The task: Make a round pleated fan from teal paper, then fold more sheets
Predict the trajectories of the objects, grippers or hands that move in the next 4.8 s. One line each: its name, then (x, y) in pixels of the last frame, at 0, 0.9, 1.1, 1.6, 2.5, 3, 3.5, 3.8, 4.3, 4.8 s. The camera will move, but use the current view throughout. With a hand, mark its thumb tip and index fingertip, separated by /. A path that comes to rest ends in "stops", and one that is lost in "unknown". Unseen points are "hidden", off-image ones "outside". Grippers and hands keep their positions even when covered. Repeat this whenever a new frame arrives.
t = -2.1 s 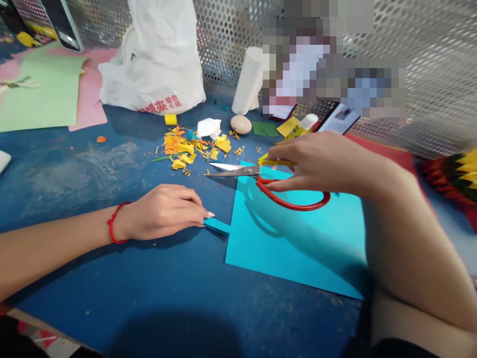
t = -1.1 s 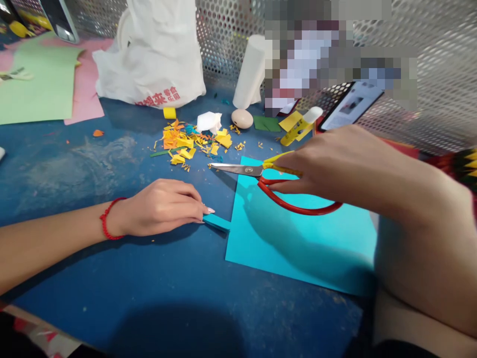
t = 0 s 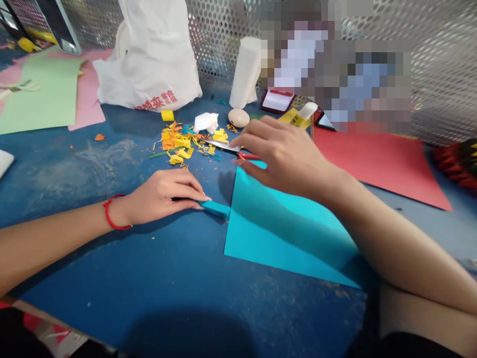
pleated teal paper fan: (213, 208) (207, 193) (204, 197) (214, 201) (210, 217) (209, 234) (210, 211) (208, 229) (208, 237) (218, 223)
left hand: (203, 204)/(210, 204) (211, 202)/(204, 191) (212, 205)/(211, 195) (210, 206)/(214, 192) (214, 200)/(214, 196) (224, 255)/(235, 240) (229, 225)/(226, 223) (225, 237)/(203, 249) (228, 252)/(210, 248) (224, 220)/(189, 235)
right hand: (236, 162)/(229, 152) (222, 203)/(213, 193) (223, 206)/(215, 198) (220, 221)/(209, 192) (217, 239)/(225, 227) (218, 249)/(228, 245) (214, 244)/(235, 242) (217, 247)/(224, 239) (215, 241)/(230, 242) (226, 222)/(234, 234)

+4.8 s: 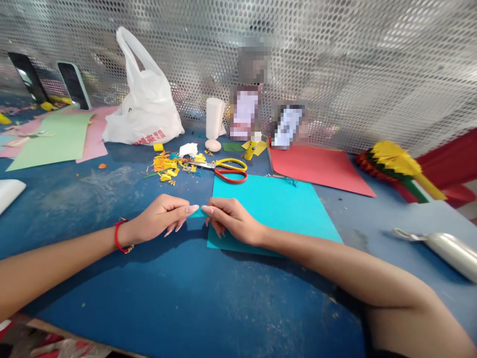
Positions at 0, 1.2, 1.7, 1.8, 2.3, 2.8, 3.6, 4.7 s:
yellow glue stick: (253, 146) (253, 146) (253, 146) (253, 146) (242, 145) (236, 144) (202, 172) (244, 142)
left hand: (202, 207)/(177, 228) (196, 218)/(205, 194) (195, 212)/(202, 204) (196, 211)/(201, 202) (198, 209)/(198, 200) (196, 211)/(198, 201) (195, 212)/(203, 203) (195, 210)/(196, 204)
right hand: (202, 207)/(213, 224) (199, 248)/(207, 205) (258, 146)/(256, 163) (257, 148)/(259, 158) (243, 148)/(261, 140) (233, 144)/(241, 146) (202, 156)/(204, 150) (243, 142)/(242, 146)

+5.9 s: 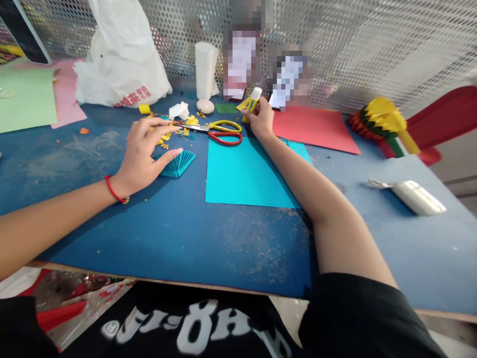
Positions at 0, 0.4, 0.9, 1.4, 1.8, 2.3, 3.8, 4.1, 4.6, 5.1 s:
pleated teal paper fan: (177, 164) (183, 163) (182, 147) (163, 152) stops
left hand: (181, 150)/(182, 131) (193, 176)/(200, 143) (177, 160)/(194, 154) (202, 206)/(225, 196) (201, 234)/(231, 223) (199, 236)/(228, 219) (229, 193)/(234, 169) (229, 195)/(234, 170) (224, 201)/(232, 174) (217, 197)/(224, 192)
right hand: (240, 108)/(246, 104) (240, 108)/(262, 95) (239, 155)/(236, 138) (273, 160)/(280, 130) (260, 159)/(267, 139) (256, 204)/(243, 187) (259, 202)/(257, 188) (259, 203)/(255, 191) (261, 203)/(256, 192) (264, 200)/(259, 194)

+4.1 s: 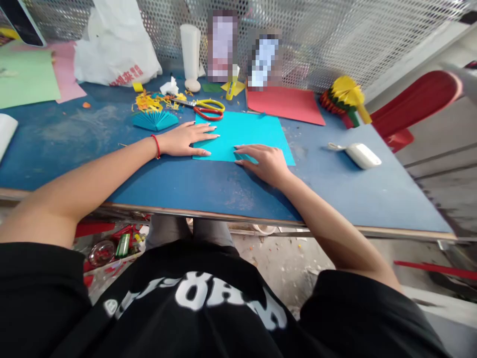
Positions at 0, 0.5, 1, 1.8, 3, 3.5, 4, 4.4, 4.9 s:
teal paper sheet: (241, 137) (241, 137) (240, 135) (241, 137) (345, 76) (332, 97) (348, 82) (333, 87) (314, 99)
left hand: (212, 154)/(218, 138) (208, 158)/(216, 141) (202, 155)/(209, 155) (212, 144)/(214, 143) (172, 86)/(178, 82) (219, 177)/(234, 159) (222, 139)/(229, 121) (288, 212)/(278, 172) (299, 241)/(307, 214)
right hand: (237, 161)/(234, 153) (238, 160)/(235, 154) (240, 158)/(238, 155) (252, 156)/(242, 162) (331, 115)/(349, 108) (347, 116)/(337, 115) (356, 99)/(342, 92) (347, 113)/(341, 108) unknown

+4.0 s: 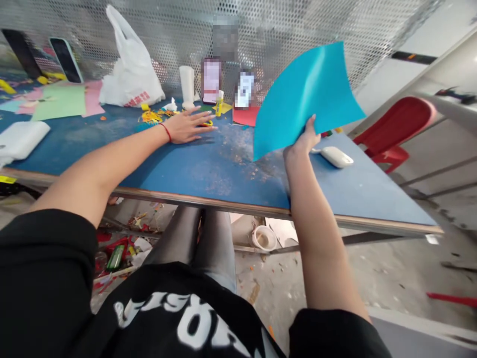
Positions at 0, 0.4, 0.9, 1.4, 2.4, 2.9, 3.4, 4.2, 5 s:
teal paper sheet: (307, 97) (298, 102) (285, 112) (274, 121) (216, 163) (209, 157) (214, 163) (217, 157) (216, 159)
left hand: (207, 140)/(215, 129) (264, 199)/(257, 168) (279, 230)/(283, 202) (279, 228)/(283, 207) (204, 163)/(216, 153) unknown
right hand: (312, 107)/(303, 104) (310, 119)/(306, 117) unknown

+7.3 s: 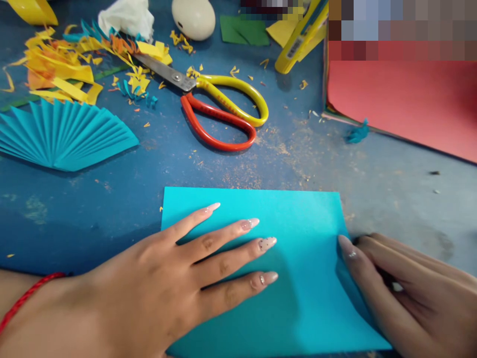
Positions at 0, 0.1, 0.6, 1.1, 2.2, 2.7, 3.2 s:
teal paper sheet: (265, 271) (265, 270) (260, 269) (252, 272) (262, 272) stops
left hand: outside/(275, 284) outside/(274, 284) outside/(269, 279) (219, 322)/(275, 291) (254, 346)/(306, 315) (252, 342)/(302, 323) (252, 339)/(302, 319)
right hand: (342, 251)/(348, 280) (342, 251)/(349, 281) (336, 246)/(355, 255) (341, 261)/(302, 221) (337, 257)/(314, 225) stops

